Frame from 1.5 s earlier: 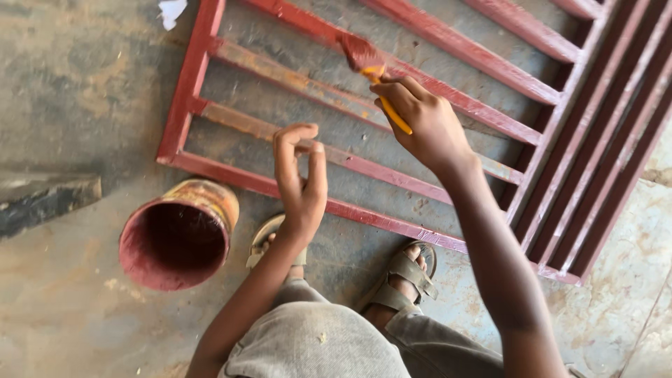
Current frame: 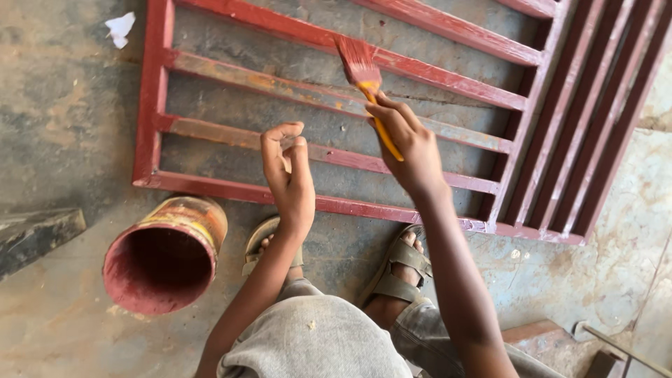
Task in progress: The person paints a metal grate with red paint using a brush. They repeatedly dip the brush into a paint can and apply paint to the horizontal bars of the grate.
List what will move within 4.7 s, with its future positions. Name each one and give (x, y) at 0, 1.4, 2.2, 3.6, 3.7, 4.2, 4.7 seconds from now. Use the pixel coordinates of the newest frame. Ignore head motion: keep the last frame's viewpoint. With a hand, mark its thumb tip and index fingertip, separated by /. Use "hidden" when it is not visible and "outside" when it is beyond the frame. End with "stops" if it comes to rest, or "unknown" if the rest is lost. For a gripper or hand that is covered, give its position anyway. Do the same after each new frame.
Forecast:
paintbrush with yellow handle: (369, 90) (394, 108) (327, 88) (483, 118) (463, 125) (468, 131) (514, 133)
left hand: (301, 141)/(299, 128) (293, 145)/(290, 131) (283, 145)/(280, 130) (275, 149)/(274, 137) stops
right hand: (368, 121)/(366, 107) (392, 132)/(395, 119) (331, 127)/(326, 107) (464, 142)/(469, 127) (454, 144)/(458, 129) (468, 150)/(472, 133) (499, 162)/(503, 138)

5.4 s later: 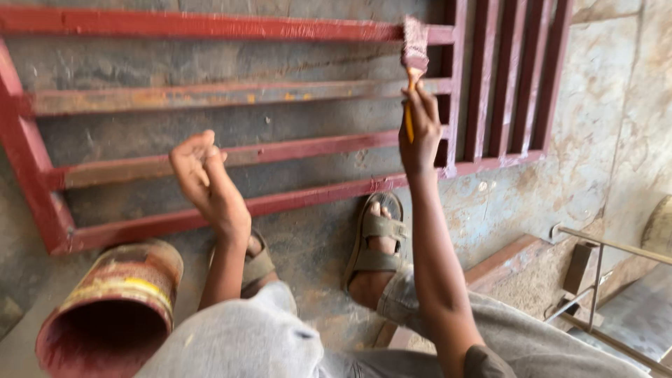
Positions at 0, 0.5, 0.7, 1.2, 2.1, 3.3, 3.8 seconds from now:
paintbrush with yellow handle: (414, 76) (434, 69) (436, 70) (416, 73) (422, 74) (399, 140) (400, 151)
left hand: (211, 153)/(206, 142) (234, 155)/(229, 143) (228, 163)/(223, 151) (220, 161)/(215, 148) (242, 162)/(238, 152) (282, 260)/(281, 255) (275, 262)/(274, 259)
right hand: (406, 102)/(404, 88) (432, 101)/(428, 80) (431, 99)/(430, 79) (407, 98)/(405, 84) (424, 98)/(422, 81) (407, 156)/(408, 161) (415, 164)/(415, 173)

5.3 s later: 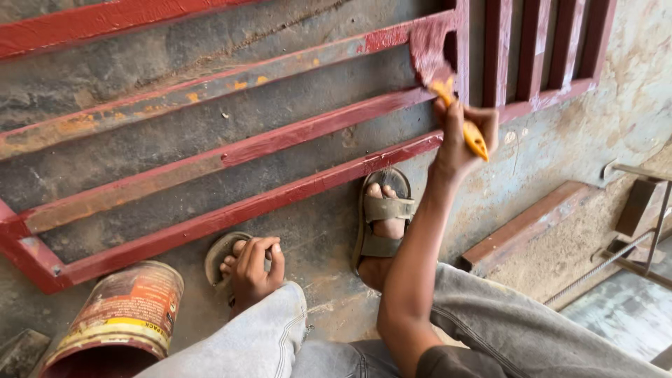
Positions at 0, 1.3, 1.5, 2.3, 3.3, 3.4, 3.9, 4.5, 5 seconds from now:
paintbrush with yellow handle: (444, 90) (428, 82) (421, 100) (345, 106) (320, 109) (353, 96) (264, 125) (238, 122) (218, 135)
left hand: (276, 244)/(275, 242) (281, 242)/(280, 238) (282, 241)/(281, 238) (285, 236)/(284, 232) (292, 226)/(289, 224) (291, 225)/(289, 223) (295, 225)/(293, 222) (299, 220)/(293, 217) (299, 210)/(294, 207)
right hand: (463, 98)/(467, 110) (451, 103)/(452, 115) (434, 113)/(437, 122) (358, 125)/(364, 133) (343, 117)/(352, 124) (368, 110)/(377, 118) (281, 168)/(274, 164) (249, 177)/(243, 171) (240, 181)/(239, 179)

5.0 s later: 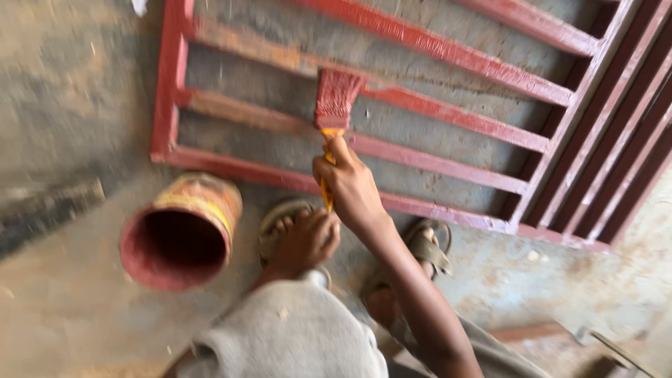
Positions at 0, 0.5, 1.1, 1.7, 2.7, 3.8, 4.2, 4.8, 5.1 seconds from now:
paintbrush with yellow handle: (332, 134) (329, 129) (329, 144) (227, 212) (278, 188) (282, 173) (344, 75) (340, 56) (291, 34)
can of red paint: (181, 233) (181, 233) (181, 233) (202, 223) (218, 222) (192, 227) stops
left hand: (337, 228)/(335, 223) (338, 226)/(337, 220) (240, 281)/(216, 270) (253, 222)/(177, 216) (262, 234)/(186, 228) (256, 233)/(187, 196) (247, 251)/(216, 244) (309, 225)/(307, 219) (306, 217)/(304, 214)
right hand: (322, 177)/(325, 175) (321, 170)/(325, 167) (368, 140)/(380, 131) (261, 258)/(238, 233) (297, 166)/(300, 157) (318, 144)/(320, 134) (381, 77)/(381, 74) (372, 59)/(363, 53) (331, 42)/(323, 35)

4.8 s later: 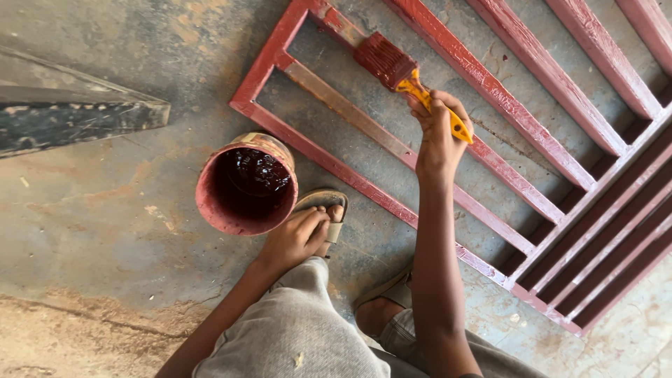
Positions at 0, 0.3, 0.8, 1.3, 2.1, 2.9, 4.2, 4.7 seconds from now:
paintbrush with yellow handle: (412, 85) (379, 51) (371, 53) (395, 85) (371, 123) (388, 136) (381, 134) (425, 163)
left hand: (326, 224)/(326, 218) (325, 216)/(323, 213) (324, 211)/(323, 207) (327, 208)/(326, 205) (322, 214)/(320, 209) (317, 214)/(316, 210) (315, 211)/(313, 209) (303, 215)/(302, 214)
right hand: (439, 97)/(431, 90) (411, 70)/(405, 62) (396, 69)/(390, 63) (406, 97)/(403, 90) (362, 159)/(356, 141) (380, 171)/(375, 156) (378, 172)/(372, 159) (403, 201)/(401, 184)

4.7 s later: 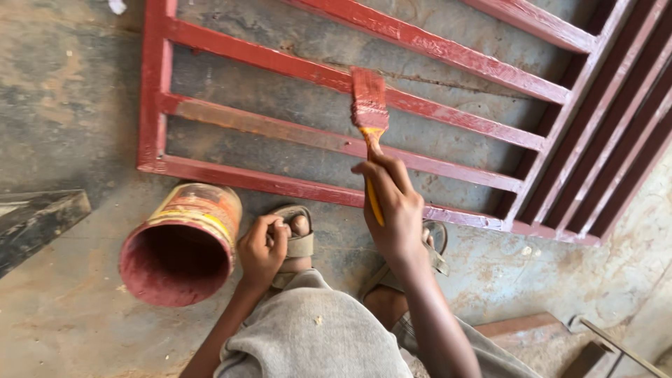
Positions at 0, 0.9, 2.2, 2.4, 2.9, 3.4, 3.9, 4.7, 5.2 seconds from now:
paintbrush with yellow handle: (372, 135) (327, 139) (291, 142) (331, 152) (294, 144) (331, 148) (313, 152) (337, 159) (414, 153)
left hand: (280, 222)/(280, 221) (278, 220)/(278, 221) (277, 219)/(278, 219) (277, 220)/(278, 221) (278, 220)/(278, 220) (279, 220)/(279, 221) (277, 221)/(278, 221) (273, 222)/(274, 223) (267, 224)/(269, 224)
right hand: (365, 181)/(354, 167) (322, 182)/(324, 179) (282, 185)/(284, 184) (315, 187)/(318, 190) (282, 189)/(285, 190) (316, 182)/(318, 187) (300, 188)/(304, 191) (329, 184)/(329, 193) (393, 181)/(392, 187)

